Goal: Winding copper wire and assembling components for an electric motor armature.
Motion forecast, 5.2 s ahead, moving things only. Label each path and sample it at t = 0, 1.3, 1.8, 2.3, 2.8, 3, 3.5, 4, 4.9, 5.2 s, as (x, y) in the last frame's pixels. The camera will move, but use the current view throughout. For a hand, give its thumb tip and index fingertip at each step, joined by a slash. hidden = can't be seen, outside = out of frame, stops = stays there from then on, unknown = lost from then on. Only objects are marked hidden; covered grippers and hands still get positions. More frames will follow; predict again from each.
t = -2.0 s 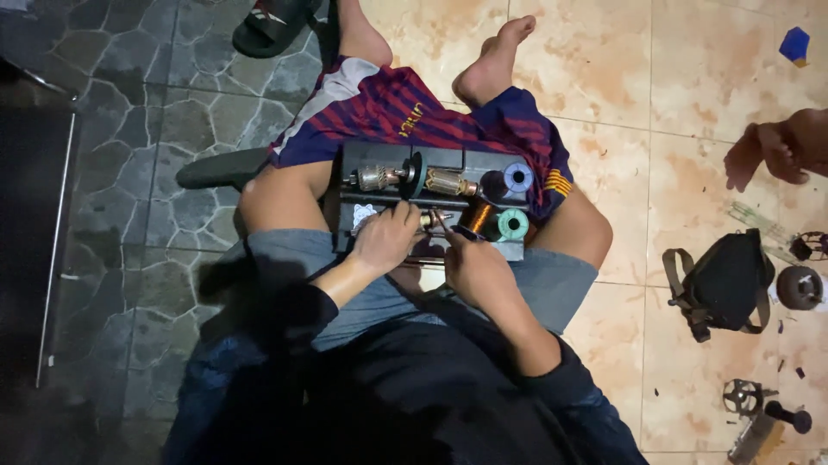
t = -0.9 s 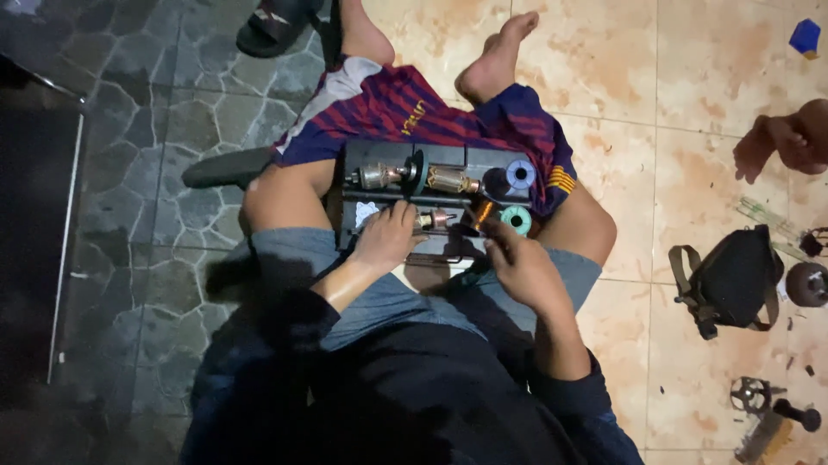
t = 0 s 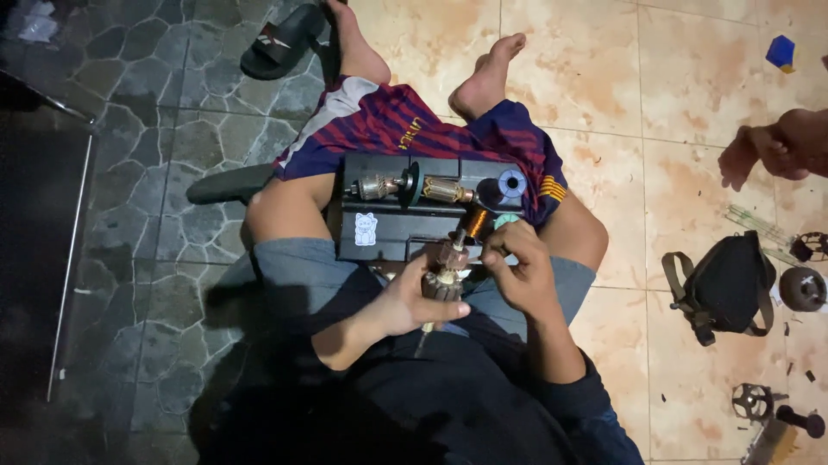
motor armature with copper commutator and white-sleeved shaft: (441, 284) (436, 278) (432, 281) (434, 274) (432, 271) (432, 266) (434, 273) (423, 270) (433, 280) (434, 287)
thin metal file: (484, 261) (468, 258) (467, 249) (468, 254) (441, 258) (458, 252) (438, 261) (512, 236) (475, 256) (465, 255)
left hand: (467, 314)/(470, 275) (455, 306)/(458, 292) (445, 305)/(453, 288) (452, 297)/(451, 291) (454, 270)/(439, 250) (452, 266)/(439, 242) (455, 281)/(454, 261) (458, 288)/(430, 248) (434, 264)/(443, 244) (422, 242)/(462, 261)
right hand: (480, 255)/(482, 262) (468, 253)/(472, 259) (472, 250)/(468, 255) (462, 252)/(464, 258) (456, 248)/(464, 255) (454, 247)/(463, 253) (462, 250)/(467, 254) (534, 239)/(512, 244) (498, 253)/(480, 254) (480, 249)/(471, 253)

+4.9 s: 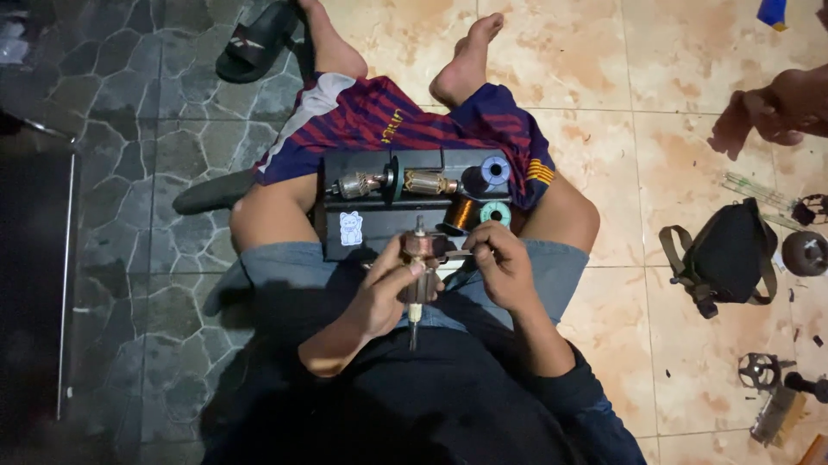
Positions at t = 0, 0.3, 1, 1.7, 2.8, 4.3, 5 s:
motor armature with copper commutator and white-sleeved shaft: (418, 279) (418, 287) (419, 290) (417, 291) (415, 297) (425, 282) (424, 291)
thin metal file: (458, 252) (447, 251) (449, 259) (451, 254) (441, 262) (449, 258) (426, 273)
left hand: (417, 262)/(426, 240) (402, 242)/(446, 257) (405, 245)/(438, 267) (413, 246)/(441, 277) (408, 251)/(435, 284) (411, 251)/(440, 272) (414, 247)/(444, 276)
right hand: (480, 247)/(464, 248) (461, 245)/(454, 249) (446, 254)/(453, 257) (445, 254)/(448, 257) (446, 257)/(448, 263) (451, 260)/(451, 261) (444, 263)/(449, 263)

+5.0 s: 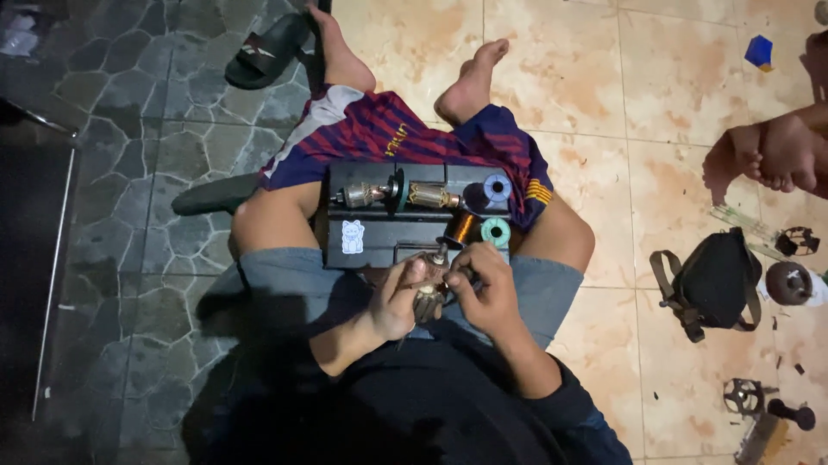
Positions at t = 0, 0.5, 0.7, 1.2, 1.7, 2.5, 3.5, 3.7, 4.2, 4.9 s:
thin metal file: (431, 282) (429, 291) (456, 281) (454, 279) (458, 272) (452, 282) (449, 273) (448, 274) (445, 270) (444, 268)
left hand: (422, 255)/(448, 286) (425, 261)/(452, 296) (425, 264)/(450, 296) (421, 264)/(449, 290) (423, 266)/(450, 293) (427, 257)/(460, 280) (423, 261)/(448, 289) (428, 257)/(450, 267) (417, 256)/(447, 270) (409, 257)/(437, 285)

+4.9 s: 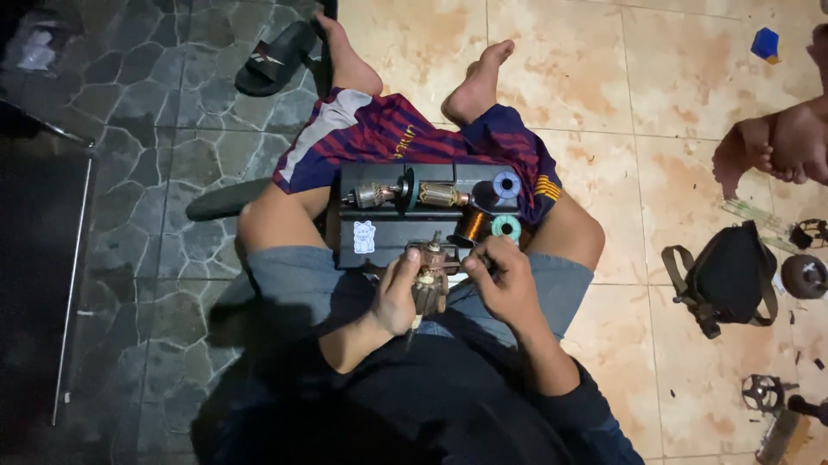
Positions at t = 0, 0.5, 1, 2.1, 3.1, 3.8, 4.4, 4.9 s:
motor armature with copper commutator and white-sleeved shaft: (428, 289) (428, 300) (427, 295) (426, 300) (409, 293) (401, 294) (411, 283) (405, 273)
thin metal file: (454, 264) (458, 270) (459, 268) (455, 276) (483, 275) (465, 257) (531, 251) (461, 242)
left hand: (418, 254)/(448, 281) (425, 257)/(450, 291) (418, 253)/(450, 284) (414, 258)/(444, 285) (393, 249)/(429, 271) (389, 257)/(423, 273) (435, 294)/(427, 261) (420, 263)/(415, 260)
right hand: (461, 260)/(468, 270) (461, 267)/(462, 271) (459, 268)/(460, 270) (455, 275)/(460, 274) (499, 264)/(488, 265) (482, 252)/(474, 257) (499, 244)/(483, 248) (480, 262)/(468, 253)

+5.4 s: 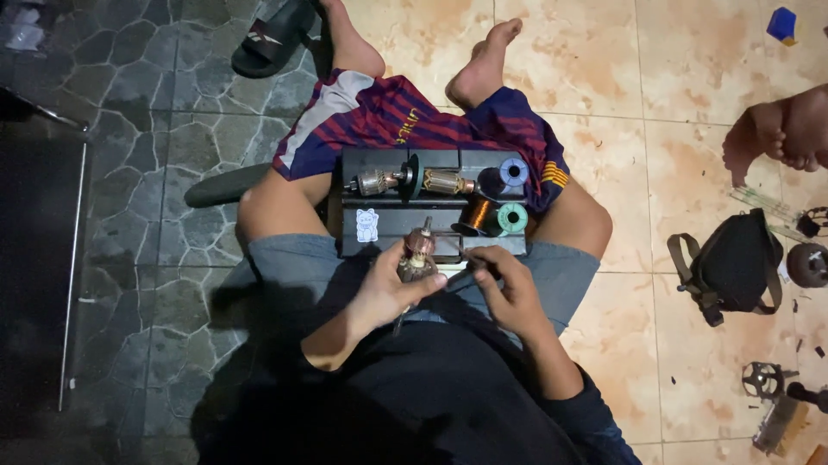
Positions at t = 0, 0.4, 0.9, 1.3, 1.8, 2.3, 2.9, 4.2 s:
thin metal file: (463, 257) (441, 262) (433, 263) (442, 259) (440, 262) (434, 261) (443, 263) (443, 260)
left hand: (443, 278)/(433, 252) (444, 283)/(438, 264) (451, 295)/(445, 281) (441, 291)/(435, 283) (445, 289)/(440, 280) (449, 298)/(440, 296) (441, 287)/(439, 280) (438, 293)/(432, 277)
right hand: (478, 264)/(468, 249) (456, 270)/(457, 260) (452, 283)/(456, 276) (462, 274)/(471, 285) (464, 276)/(468, 285) (453, 275)/(466, 289) (464, 272)/(484, 297) (462, 272)/(477, 289)

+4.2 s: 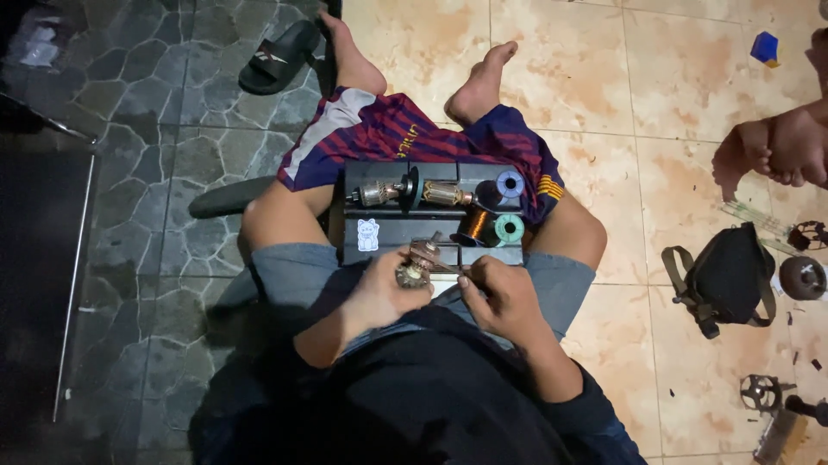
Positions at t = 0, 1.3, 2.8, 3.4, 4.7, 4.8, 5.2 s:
motor armature with copper commutator and white-sleeved shaft: (413, 273) (432, 292) (424, 217) (419, 214) (412, 227) stops
thin metal file: (440, 264) (504, 242) (448, 238) (469, 220) (462, 232) (461, 242) (427, 242)
left hand: (435, 296)/(430, 281) (460, 328)/(459, 288) (438, 232)/(423, 201) (435, 218)/(429, 202) (418, 247)/(414, 216) (414, 244)/(405, 214) (423, 241)/(400, 215)
right hand: (459, 274)/(473, 291) (532, 267)/(509, 255) (462, 253)/(454, 242) (469, 236)/(465, 220) (475, 258)/(470, 240) (470, 262)/(466, 244) (436, 261)/(433, 247)

